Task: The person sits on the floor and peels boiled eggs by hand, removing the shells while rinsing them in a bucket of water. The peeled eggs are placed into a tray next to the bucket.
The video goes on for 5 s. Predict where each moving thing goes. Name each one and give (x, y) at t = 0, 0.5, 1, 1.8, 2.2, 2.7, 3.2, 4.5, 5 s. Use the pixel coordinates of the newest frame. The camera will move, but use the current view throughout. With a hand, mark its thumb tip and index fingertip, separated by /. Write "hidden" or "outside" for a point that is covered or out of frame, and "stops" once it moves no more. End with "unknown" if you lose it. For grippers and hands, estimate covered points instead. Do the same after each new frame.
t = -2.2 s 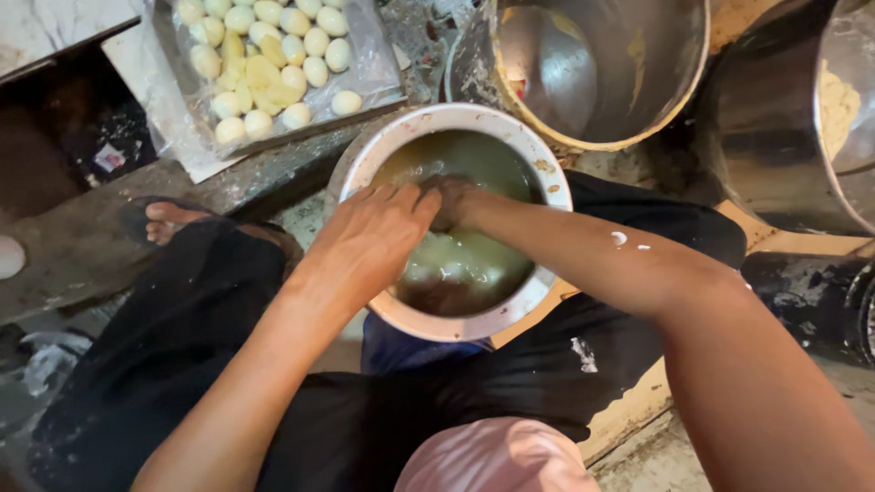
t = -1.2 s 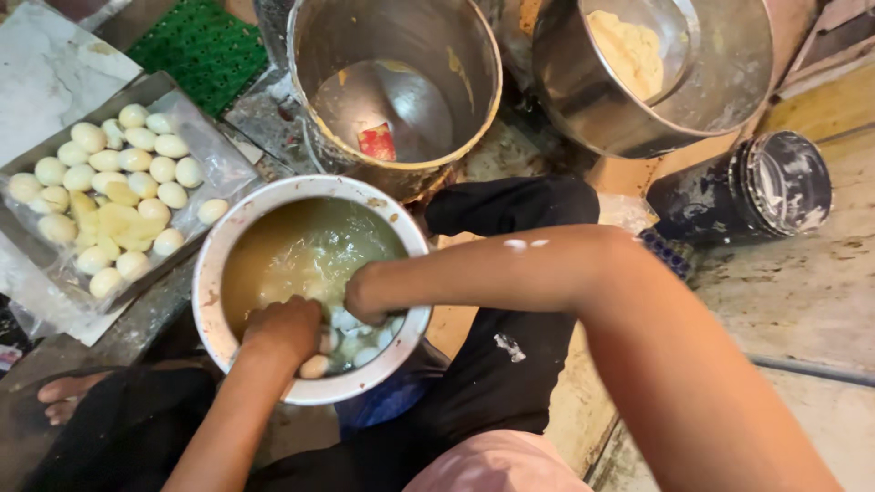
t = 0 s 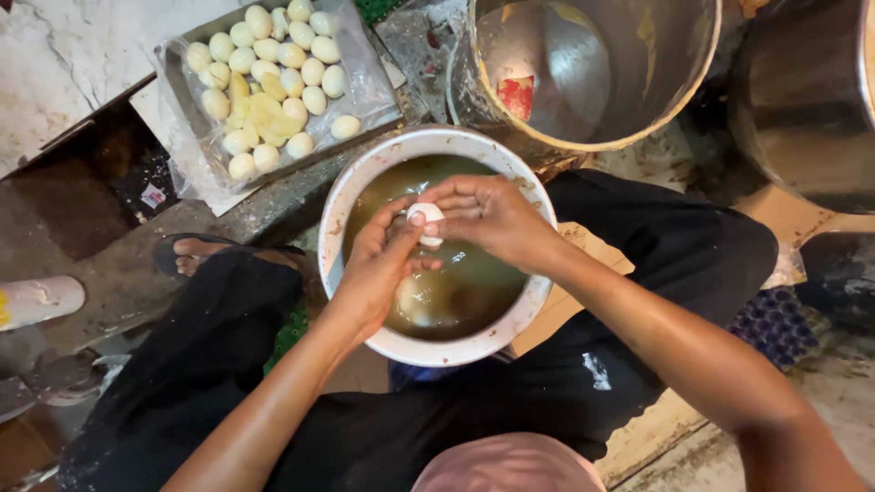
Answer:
boiled egg: (425, 220) (426, 211) (437, 219) (418, 203) (410, 200) (401, 195) (391, 190) hidden hidden
left hand: (413, 218)/(419, 197) (426, 229)/(424, 187) (421, 225)/(427, 195) (400, 191)/(412, 179) (403, 225)/(406, 209) (397, 229)/(398, 216) (406, 216)/(413, 200) (410, 248)/(413, 209) (420, 226)/(419, 203)
right hand: (430, 225)/(418, 201) (439, 210)/(429, 186) (460, 195)/(446, 190) (443, 229)/(436, 199) (454, 220)/(448, 190) (445, 225)/(440, 219) (434, 231)/(426, 214) (427, 276)/(415, 259) (429, 300)/(425, 303)

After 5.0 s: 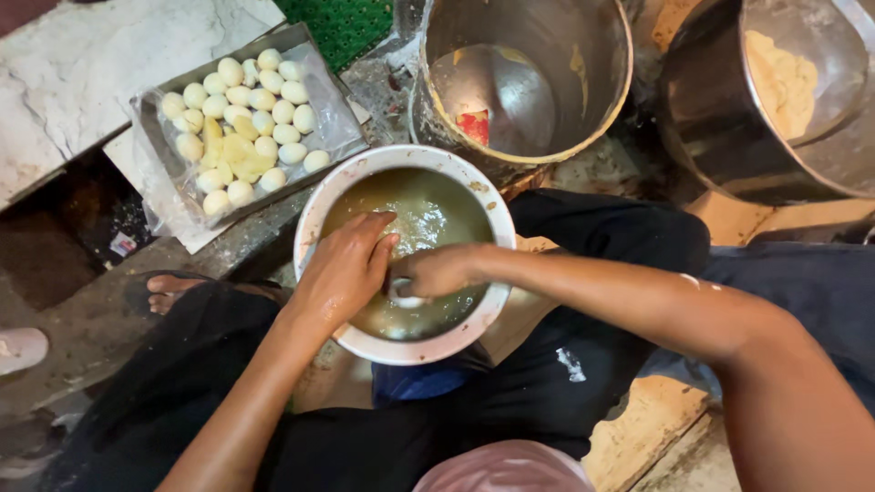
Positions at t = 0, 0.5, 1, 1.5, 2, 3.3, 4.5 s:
boiled egg: (405, 291) (387, 256) (387, 225) (385, 228) (369, 216) (376, 223) hidden
left hand: (391, 238)/(388, 218) (373, 237)/(374, 221) (368, 230)/(378, 209) (395, 243)/(385, 205) (377, 220)/(374, 201) (387, 250)/(348, 175) (223, 87)/(227, 91)
right hand: (405, 315)/(403, 321) (388, 282)/(373, 255) (397, 224)/(380, 202) (434, 210)/(416, 182) (429, 223)/(409, 192) (377, 245)/(361, 212) (422, 273)/(403, 238)

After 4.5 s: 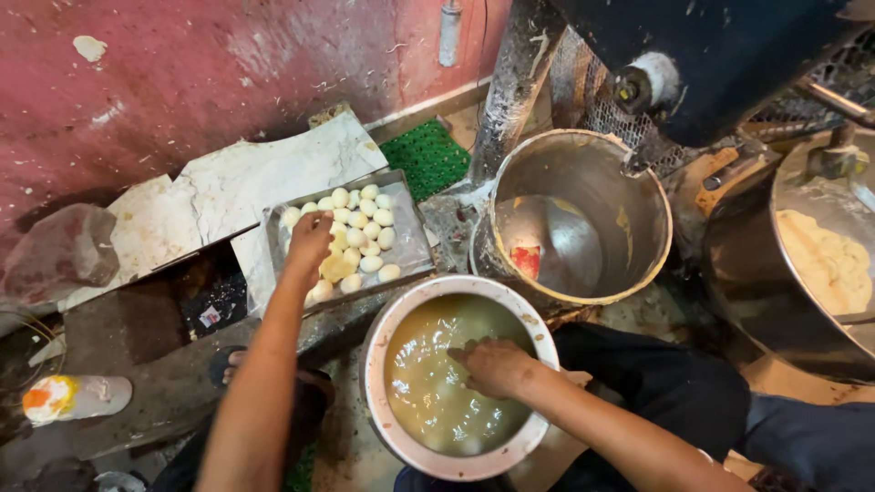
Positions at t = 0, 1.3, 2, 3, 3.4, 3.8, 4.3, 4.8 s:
boiled egg: hidden (465, 431) (449, 346) (444, 335) (448, 332) (452, 330) (454, 323) (455, 317)
left hand: (337, 211)/(337, 213) (434, 342)/(445, 321) (434, 331)/(437, 317) (445, 361)/(445, 309) (449, 351)/(456, 316) (442, 335)/(458, 314) (450, 363)/(438, 322) (427, 402)/(427, 392)
right hand: (465, 389)/(452, 352) (455, 436)/(446, 444) (447, 365)/(436, 342) (462, 354)/(455, 316) (473, 351)/(468, 314) (495, 344)/(477, 318) (459, 350)/(449, 323) (449, 367)/(450, 347)

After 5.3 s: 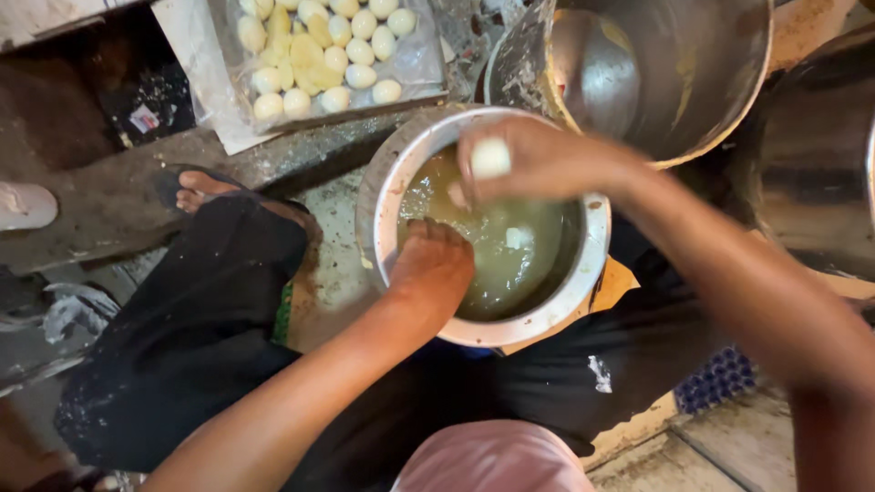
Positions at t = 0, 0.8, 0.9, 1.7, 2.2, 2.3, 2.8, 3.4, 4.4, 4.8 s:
boiled potato slice: hidden hidden hidden hidden hidden hidden (473, 206) (456, 212) (456, 212) (463, 210)
left hand: (446, 267)/(446, 243) (441, 227)/(445, 227) (440, 210)/(449, 210) (439, 204)/(439, 200) (439, 212)/(441, 204) (440, 210)/(442, 205) (471, 233)/(458, 173) (454, 221)/(456, 194) (457, 221)/(461, 195) (457, 214)/(464, 187)
right hand: (459, 191)/(466, 177) (505, 213)/(493, 201) (466, 231)/(455, 212) (382, 253)/(378, 238) (466, 261)/(459, 247) (461, 266)/(456, 251) (467, 234)/(468, 215) (498, 224)/(490, 199) (487, 225)/(484, 202) (497, 223)/(501, 208)

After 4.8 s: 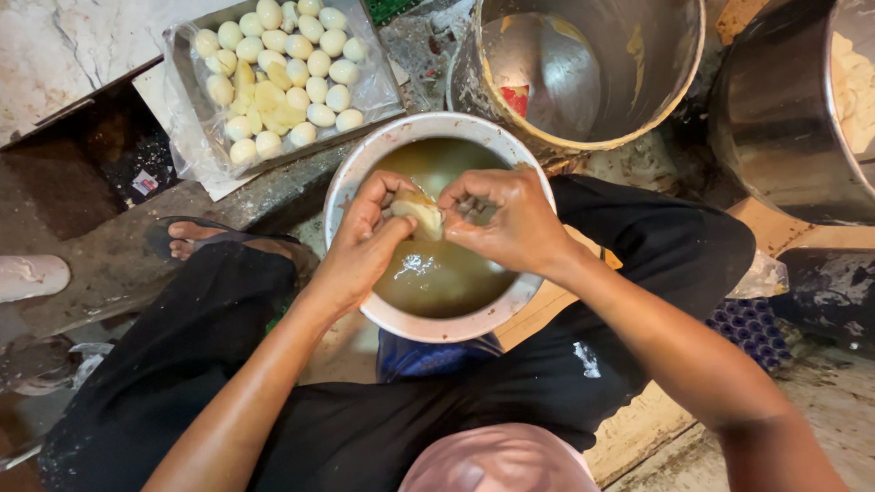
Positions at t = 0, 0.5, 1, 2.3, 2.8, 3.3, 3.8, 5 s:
boiled potato slice: (416, 215) (417, 209) (380, 190) (406, 191) (403, 193) (409, 200) (320, 111) (276, 105)
strip of potato peel: hidden hidden hidden hidden (497, 241) (519, 207) hidden hidden
left hand: (413, 219)/(414, 193) (433, 231)/(431, 183) (381, 194)/(360, 148) (397, 176)/(404, 156) (369, 166)/(371, 140) (397, 185)/(402, 170) (300, 101)/(296, 81) (433, 229)/(435, 191)
right hand: (448, 221)/(449, 206) (449, 223)/(446, 212) (467, 261)/(449, 244) (467, 270)/(472, 260) (580, 279)/(573, 266) (628, 226)/(619, 222) (444, 255)/(447, 231) (463, 288)/(431, 261)

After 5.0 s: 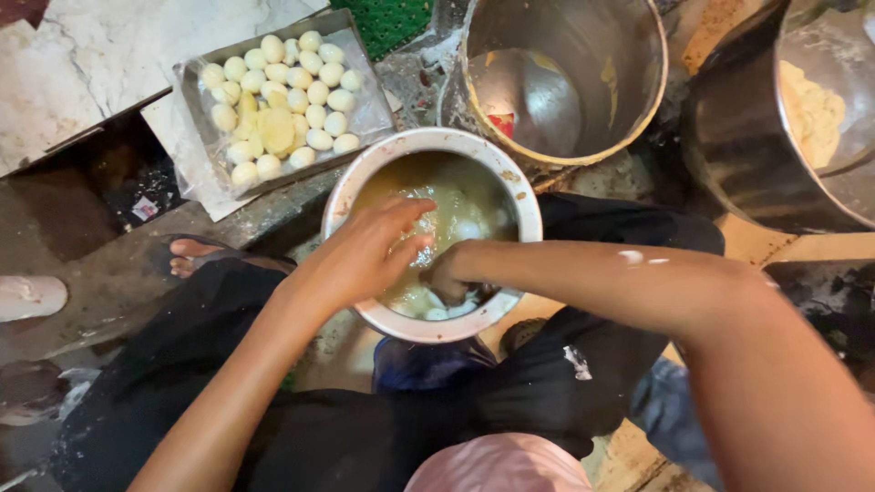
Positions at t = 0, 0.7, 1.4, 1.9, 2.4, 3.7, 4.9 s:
boiled egg: hidden (442, 311) (412, 200) (421, 218) (411, 208) hidden hidden
left hand: (427, 234)/(428, 200) (424, 207)/(424, 191) (401, 197)/(410, 174) (425, 231)/(423, 180) (414, 225)/(407, 179) (417, 201)/(408, 175) (434, 143)/(418, 156)
right hand: (457, 302)/(426, 278) (425, 315)/(430, 315) (445, 195)/(433, 181) (434, 206)/(427, 190) (427, 215)/(417, 192) (418, 222)/(417, 216) (428, 206)/(419, 189)

